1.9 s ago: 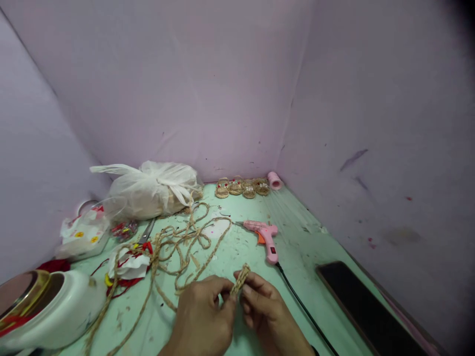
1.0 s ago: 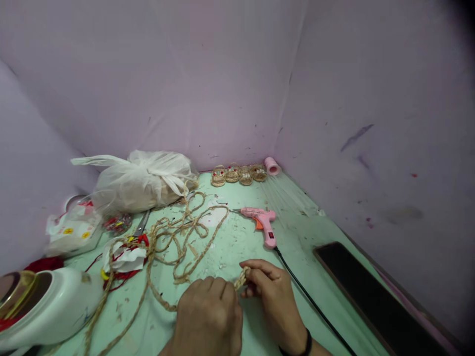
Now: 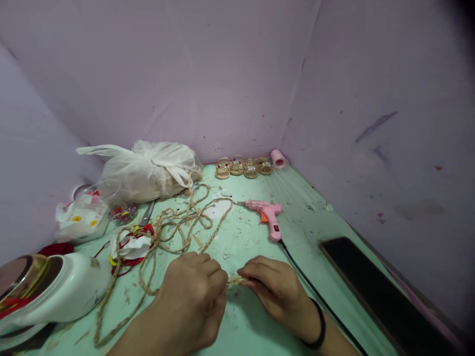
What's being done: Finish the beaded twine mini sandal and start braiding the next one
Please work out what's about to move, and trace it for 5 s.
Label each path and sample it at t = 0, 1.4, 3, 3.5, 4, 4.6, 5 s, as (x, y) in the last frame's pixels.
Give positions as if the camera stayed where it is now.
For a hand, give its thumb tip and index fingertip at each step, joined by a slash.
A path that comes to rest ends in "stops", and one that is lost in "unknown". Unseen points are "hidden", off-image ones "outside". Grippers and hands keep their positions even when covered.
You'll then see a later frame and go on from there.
braided jute twine with folded end: (235, 281) (222, 265) (211, 251) (212, 251) (208, 250) (226, 283) (232, 281)
pink hot glue gun: (266, 213) (266, 213) hidden hidden hidden (274, 226) (277, 228)
left hand: (221, 289)/(221, 299) (207, 273)/(204, 285) (199, 262)/(198, 270) (200, 261)/(198, 269) (195, 263)/(193, 273) (211, 289)/(219, 290) (215, 290)/(223, 296)
right hand: (246, 283)/(236, 281) (273, 227)/(278, 226) unknown

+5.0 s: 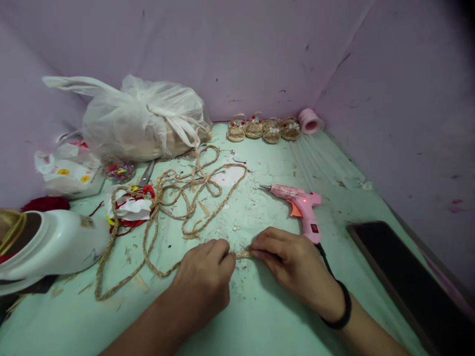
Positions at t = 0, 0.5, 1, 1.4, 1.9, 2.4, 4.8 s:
braided jute twine with folded end: (242, 254) (241, 256) (243, 256) (238, 242) (245, 251) (254, 257) hidden
scissors with red and yellow handles: (142, 184) (142, 184) (142, 184) (142, 184) (142, 184) (142, 184) (247, 227)
left hand: (222, 261)/(230, 268) (217, 267)/(231, 275) (217, 270)/(232, 276) (230, 253)/(229, 256) (239, 267)/(241, 274) (241, 275)/(241, 289) (239, 240)/(246, 226)
right hand: (256, 249)/(249, 254) (257, 253)/(251, 258) (259, 252)/(253, 255) (253, 246)/(247, 233) (252, 258)/(245, 247) (260, 250)/(253, 239) unknown

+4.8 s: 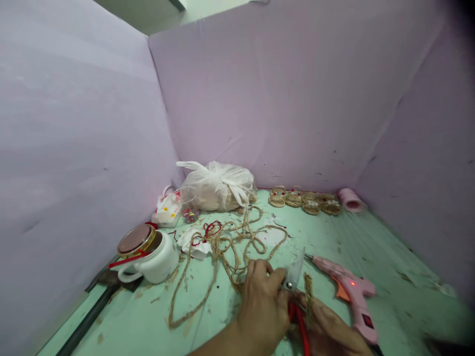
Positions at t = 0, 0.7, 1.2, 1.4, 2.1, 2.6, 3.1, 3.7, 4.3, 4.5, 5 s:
braided jute twine with folded end: hidden (323, 286) (316, 293) (316, 294) (313, 351) (302, 314) (311, 305) (307, 311) (316, 311) stops
scissors with red and yellow handles: (291, 287) (289, 299) (274, 296) (277, 304) (275, 316) (271, 303) (252, 281) (256, 302) (261, 303) (264, 303) (265, 302)
left hand: (284, 297)/(290, 286) (275, 322)/(274, 285) (272, 307)/(274, 286) (257, 307)/(271, 283) (289, 330)/(289, 325) (292, 314)/(283, 301) (240, 290)/(259, 267) (231, 301)/(253, 280) (236, 302)/(259, 282) (237, 303)/(261, 282) (239, 299)/(262, 281)

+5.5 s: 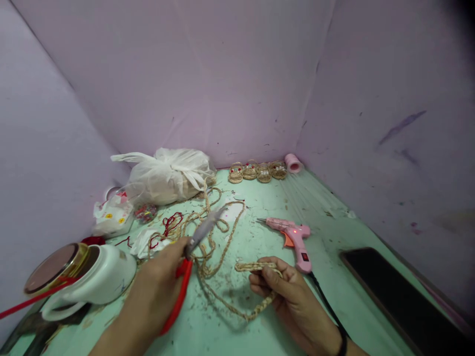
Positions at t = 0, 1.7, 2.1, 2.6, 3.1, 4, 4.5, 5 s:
braided jute twine with folded end: (255, 267) (254, 275) (251, 273) (257, 266) (255, 264) (236, 276) (236, 267) (237, 284)
scissors with red and yellow handles: (189, 252) (145, 249) (169, 230) stops
left hand: (185, 262)/(194, 244) (151, 263)/(156, 234) (173, 236)/(163, 233) unknown
right hand: (263, 267)/(260, 265) (255, 278)/(250, 273) (254, 276)/(251, 273) (258, 266)/(256, 266) (257, 266)/(256, 264) (246, 278)/(245, 286) (250, 272)/(249, 273) (247, 280)/(244, 284)

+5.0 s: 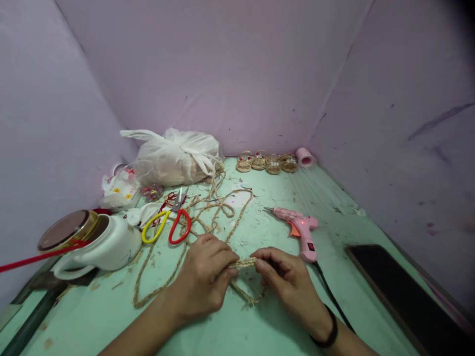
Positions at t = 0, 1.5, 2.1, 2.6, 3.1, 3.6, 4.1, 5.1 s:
braided jute twine with folded end: (243, 263) (243, 276) (245, 275) (245, 273) (244, 277) (241, 272) (242, 257) (223, 244)
left hand: (234, 267)/(241, 265) (234, 272)/(238, 279) (236, 271)/(243, 277) (234, 273)/(241, 278) (235, 275)/(240, 285) (227, 265)/(229, 276) (243, 260)/(243, 266) unknown
right hand: (254, 260)/(250, 264) (246, 277)/(247, 284) (248, 276)/(249, 284) (248, 276)/(247, 277) (248, 277)/(249, 287) (246, 275)/(242, 279) (251, 266)/(243, 259) (295, 233)/(306, 242)

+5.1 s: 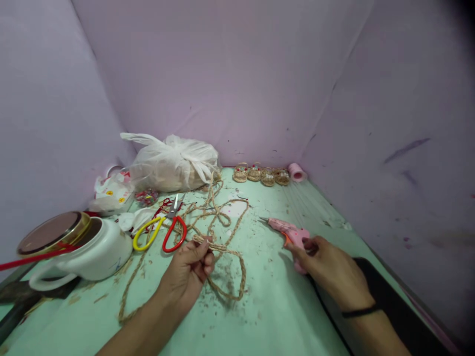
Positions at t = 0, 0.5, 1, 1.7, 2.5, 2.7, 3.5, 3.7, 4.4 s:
braided jute twine with folded end: (221, 254) (213, 248) (213, 255) (216, 258) (216, 259) (216, 259) (216, 262) (217, 263) (223, 266)
pink hot glue gun: (292, 235) (298, 230) (290, 270) (285, 275) (286, 275) (287, 276) (283, 279) stops
right hand: (290, 244)/(300, 253) (291, 255)/(285, 244) (291, 298)/(279, 294) (284, 305)/(273, 288) (285, 304)/(275, 292) (284, 303)/(276, 292) (282, 308)/(274, 300) stops

